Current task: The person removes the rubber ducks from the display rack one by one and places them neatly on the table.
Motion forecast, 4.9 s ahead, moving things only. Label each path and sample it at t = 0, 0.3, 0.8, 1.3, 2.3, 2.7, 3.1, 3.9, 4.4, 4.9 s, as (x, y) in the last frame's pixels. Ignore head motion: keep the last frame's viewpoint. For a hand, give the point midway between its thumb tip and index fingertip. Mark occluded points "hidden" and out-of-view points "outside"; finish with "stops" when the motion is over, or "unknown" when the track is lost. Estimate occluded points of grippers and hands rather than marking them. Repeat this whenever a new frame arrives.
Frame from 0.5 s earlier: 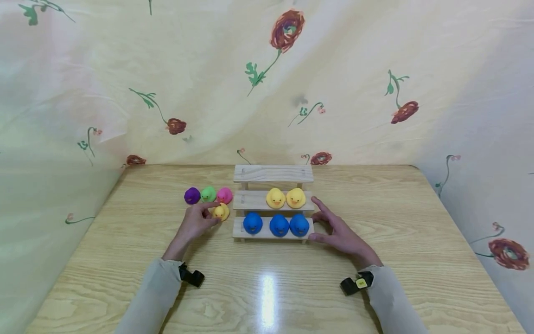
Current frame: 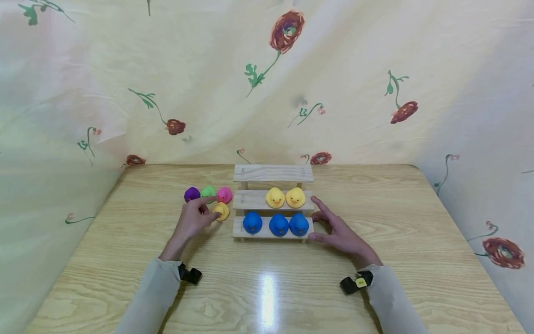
yellow rubber duck: (275, 197) (275, 197) (275, 197) (275, 197) (275, 197) (276, 198) (275, 198) (261, 196) (250, 197) (234, 196)
left hand: (227, 207) (230, 202) (247, 198) (264, 198) (286, 200) (287, 199) (287, 199) (271, 198) (260, 198) (243, 197)

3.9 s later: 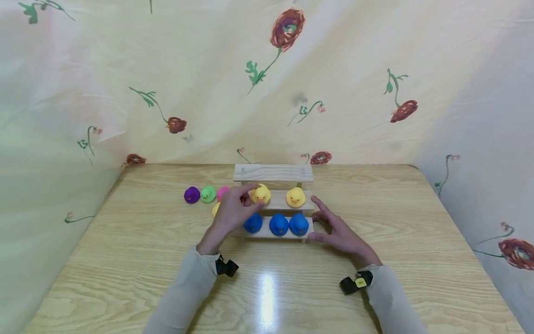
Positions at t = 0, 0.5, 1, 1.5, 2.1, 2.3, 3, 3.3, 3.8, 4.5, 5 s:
yellow rubber duck: (261, 194) (250, 195) (234, 194) (214, 193) (204, 199) (203, 202) (203, 208) stops
left hand: (271, 195) (260, 196) (244, 195) (224, 195) (212, 200) (211, 203) (210, 208) (211, 209) (211, 209) (211, 203) (221, 196)

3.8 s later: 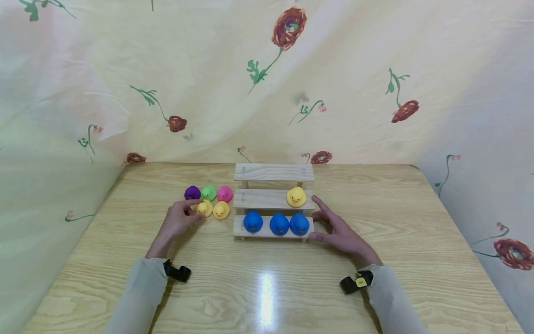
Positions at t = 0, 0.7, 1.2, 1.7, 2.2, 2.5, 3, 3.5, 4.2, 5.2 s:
yellow rubber duck: (296, 197) (296, 197) (296, 197) (296, 197) (296, 197) (296, 197) (296, 197) (296, 197) (296, 197) (282, 194)
left hand: (211, 209) (211, 202) (222, 195) (245, 191) (271, 193) (285, 194) (300, 194) (307, 197) (308, 197) (295, 195)

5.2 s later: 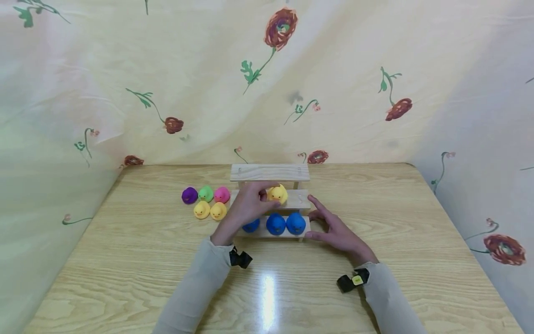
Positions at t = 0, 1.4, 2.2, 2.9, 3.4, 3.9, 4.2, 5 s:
yellow rubber duck: (278, 194) (210, 194) (184, 201) (183, 207) (184, 210) stops
left hand: (290, 194) (219, 196) (192, 201) (191, 206) (192, 209) (192, 210) (192, 210) (199, 198)

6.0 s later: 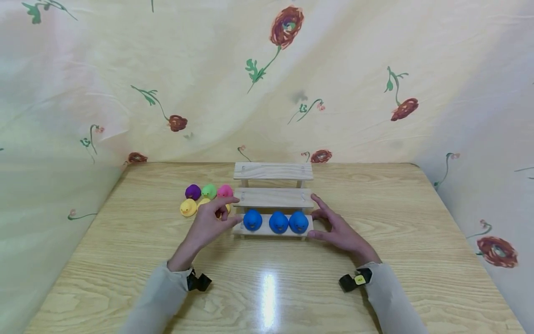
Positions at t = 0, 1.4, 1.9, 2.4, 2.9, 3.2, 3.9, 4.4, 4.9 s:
blue rubber duck: (253, 220) (249, 219) (226, 209) (215, 218) (218, 223) (220, 226) stops
left hand: (250, 210) (259, 221) (235, 211) (223, 220) (227, 225) (229, 228) (225, 231) (223, 225) (234, 215)

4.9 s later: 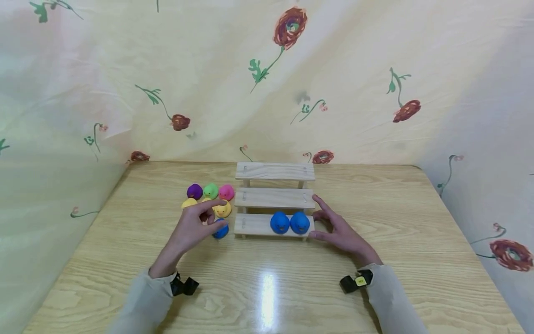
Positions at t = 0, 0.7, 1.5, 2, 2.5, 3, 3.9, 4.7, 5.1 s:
blue rubber duck: (279, 223) (279, 223) (280, 223) (280, 222) (274, 221) (242, 215) (205, 215) (202, 224) (201, 225)
left hand: (236, 214) (282, 220) (292, 225) (291, 225) (286, 224) (251, 218) (212, 218) (210, 225) (209, 227)

